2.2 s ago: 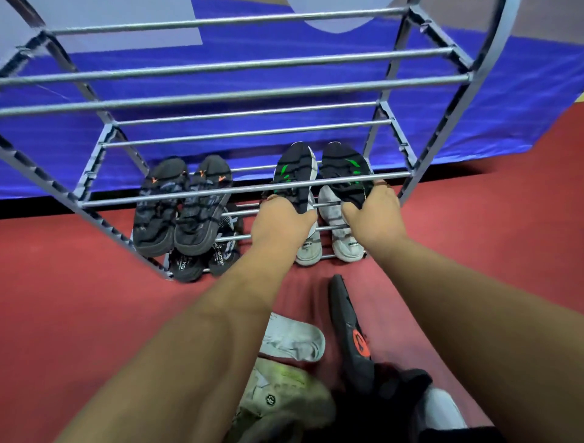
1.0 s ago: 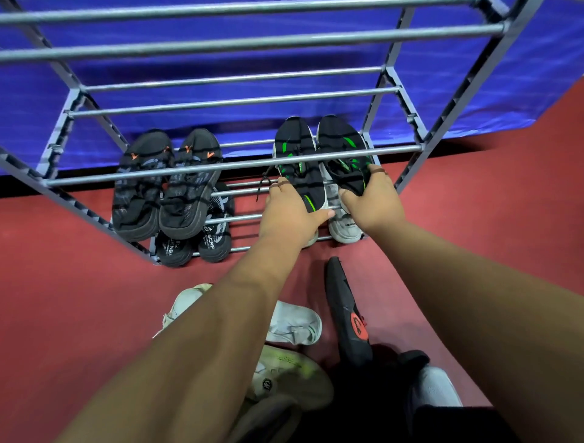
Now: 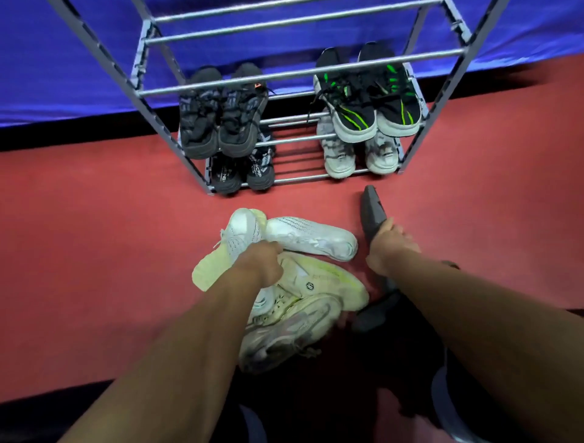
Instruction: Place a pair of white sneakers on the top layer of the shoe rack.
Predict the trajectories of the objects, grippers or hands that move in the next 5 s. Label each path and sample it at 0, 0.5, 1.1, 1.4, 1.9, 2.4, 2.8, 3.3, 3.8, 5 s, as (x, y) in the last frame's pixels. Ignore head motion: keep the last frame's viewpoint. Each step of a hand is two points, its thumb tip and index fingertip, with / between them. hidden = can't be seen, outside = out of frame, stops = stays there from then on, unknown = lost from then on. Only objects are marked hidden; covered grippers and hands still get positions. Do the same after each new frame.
white sneaker: (243, 239) (247, 250) (243, 234) (246, 235) (240, 230) (213, 195) (163, 77) (185, 47) (174, 15) (170, 35)
white sneaker: (311, 237) (302, 237) (296, 235) (296, 235) (289, 233) (286, 208) (277, 68) (259, 19) (243, 11) (227, 37)
left hand: (274, 267)/(280, 255) (265, 277)/(230, 273) (236, 275)/(209, 245) (241, 281)/(209, 241) (232, 268)/(209, 252) (183, 225)/(167, 213) (107, 96)/(76, 98) (178, 63)/(124, 52) (189, 33)/(132, 31) (171, 76)/(146, 55)
right hand: (375, 252)/(396, 224) (329, 267)/(328, 253) (337, 246)/(332, 226) (330, 252)/(328, 224) (299, 248)/(316, 226) (306, 206)/(323, 201) (312, 66)/(336, 74) (261, 28)/(299, 17) (234, 24)/(272, 12) (198, 77)/(231, 29)

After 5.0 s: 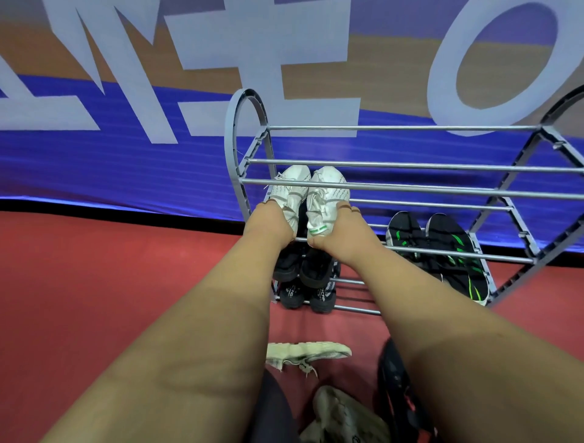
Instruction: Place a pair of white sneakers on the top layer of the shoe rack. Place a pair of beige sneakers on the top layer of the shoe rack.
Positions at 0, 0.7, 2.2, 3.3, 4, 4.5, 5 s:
white sneaker: (288, 194) (279, 209) stops
white sneaker: (327, 199) (320, 209) stops
beige sneaker with yellow-green toe: (349, 416) (349, 416) (349, 416) (349, 416) (349, 416) (357, 422) (337, 405)
beige sneaker with yellow-green toe: outside outside (307, 430) (362, 375) (368, 355) (368, 361) (380, 375)
beige sneaker with grey-pink panels: (307, 353) (307, 353) (307, 353) (307, 353) (322, 356) outside outside
left hand: (288, 234)/(275, 215) (291, 270)/(279, 272) (283, 423)/(289, 410) (351, 396)/(354, 386) (288, 356)/(283, 357) (327, 412)/(320, 381) (303, 381)/(297, 370)
right hand: (309, 242)/(338, 211) (349, 290)/(357, 294) outside (349, 415)/(353, 396) (363, 372)/(385, 371) (369, 390)/(388, 376) (381, 408)/(406, 389)

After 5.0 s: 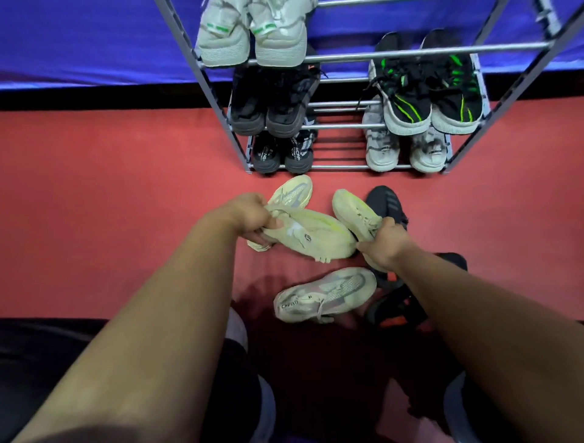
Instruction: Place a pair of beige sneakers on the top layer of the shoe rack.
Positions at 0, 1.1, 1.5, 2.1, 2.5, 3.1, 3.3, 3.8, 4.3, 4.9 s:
beige sneaker with yellow-green toe: (308, 233) (288, 231) (281, 222) (272, 220) (278, 189) (341, 29) outside outside outside outside
beige sneaker with yellow-green toe: (358, 219) (338, 232) (320, 225) (335, 238) (354, 209) (462, 56) (503, 9) outside outside outside
left hand: (278, 227)/(271, 218) (286, 270)/(289, 263) (303, 232)/(299, 251) (285, 244)/(266, 243) (283, 219)/(266, 219) (335, 73)/(310, 86) (382, 0)/(336, 34) outside/(380, 7) outside/(395, 4) (476, 25)/(419, 10)
right hand: (357, 244)/(383, 227) (336, 255)/(358, 244) (318, 255)/(340, 234) (342, 260)/(362, 248) (363, 230)/(389, 226) (561, 45)/outside outside outside outside outside

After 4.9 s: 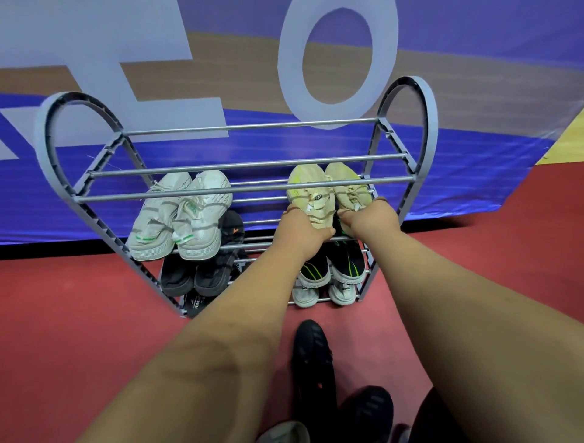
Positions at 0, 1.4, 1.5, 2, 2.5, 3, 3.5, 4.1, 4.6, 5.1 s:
beige sneaker with yellow-green toe: (311, 195) (326, 200) stops
beige sneaker with yellow-green toe: (349, 189) (361, 201) stops
beige sneaker with grey-pink panels: (206, 374) (206, 374) (206, 374) (206, 374) (206, 374) (206, 374) (213, 354) (214, 357) (203, 385) (114, 378)
beige sneaker with grey-pink panels: (284, 433) (284, 433) (284, 433) (284, 433) (252, 437) (266, 362) (272, 352) (273, 345) (266, 348) (239, 301)
left hand: (334, 230)/(299, 214) (248, 294)/(247, 303) (229, 321)/(224, 330) outside outside (235, 400)/(243, 397) (204, 385)/(189, 373) (219, 403)/(195, 385) (206, 412)/(193, 403) (125, 392)/(86, 396)
right hand: (340, 209)/(372, 209) (305, 264)/(318, 262) (284, 285)/(298, 288) (282, 423)/(283, 425) (280, 421)/(283, 421) (264, 392)/(267, 379) (244, 401)/(276, 369) (250, 392)/(279, 352) (241, 371)/(276, 352) (211, 320)/(251, 343)

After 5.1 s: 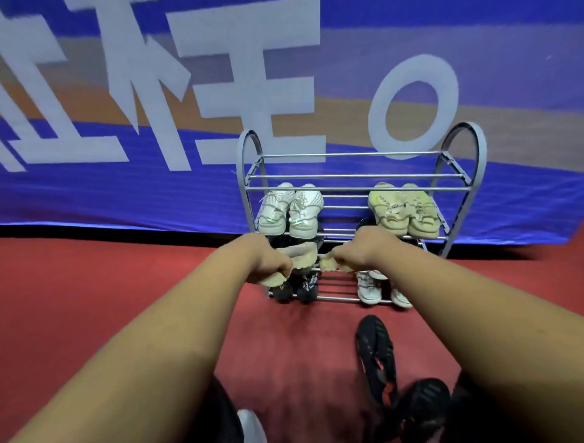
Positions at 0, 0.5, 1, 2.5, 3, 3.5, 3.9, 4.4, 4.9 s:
beige sneaker with grey-pink panels: (292, 260) (274, 169) (273, 142) (272, 161) (270, 163) (273, 157) (270, 163) (267, 167) (267, 167)
beige sneaker with grey-pink panels: (334, 263) (324, 171) (318, 149) (298, 162) (299, 164) (302, 161) (300, 165) stops
left hand: (291, 273)/(270, 274) (266, 194)/(246, 201) (282, 162)/(253, 160) (269, 179)/(257, 171) (268, 178)/(243, 176) (263, 170)/(250, 168) (268, 182)/(239, 172) (285, 228)/(279, 228) (346, 341)/(336, 341)
right hand: (332, 250)/(357, 263) (335, 184)/(353, 191) (317, 159)/(322, 157) (282, 179)/(302, 163) (284, 181)/(299, 163) (286, 176)/(302, 160) (285, 184)/(302, 168) (330, 222)/(333, 206) (384, 344)/(389, 350)

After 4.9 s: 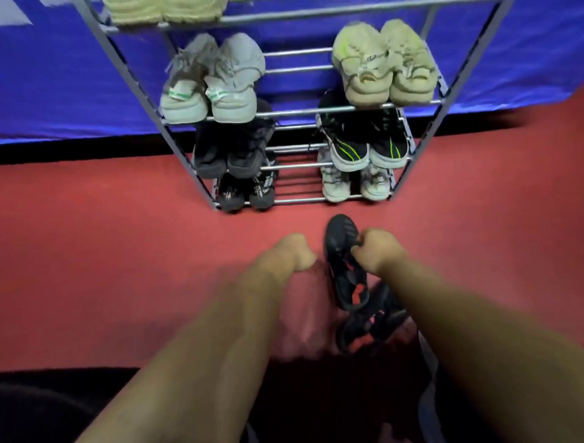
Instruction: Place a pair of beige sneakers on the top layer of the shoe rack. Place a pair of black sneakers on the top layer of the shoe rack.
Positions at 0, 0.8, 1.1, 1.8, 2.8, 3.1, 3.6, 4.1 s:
black sneaker with red tabs: (345, 261) (344, 255) (327, 257) (312, 248) (298, 126) outside outside outside
black sneaker with red tabs: (372, 320) (379, 295) (368, 262) (367, 248) (474, 67) hidden outside outside
left hand: (310, 252)/(299, 252) (334, 279)/(326, 274) (307, 276)/(307, 273) (320, 287)/(287, 271) (301, 185)/(263, 186) outside/(255, 6) outside outside
right hand: (355, 250)/(361, 255) (375, 277)/(380, 282) (372, 249)/(373, 241) (347, 288)/(388, 258) (406, 88)/(441, 97) outside outside outside

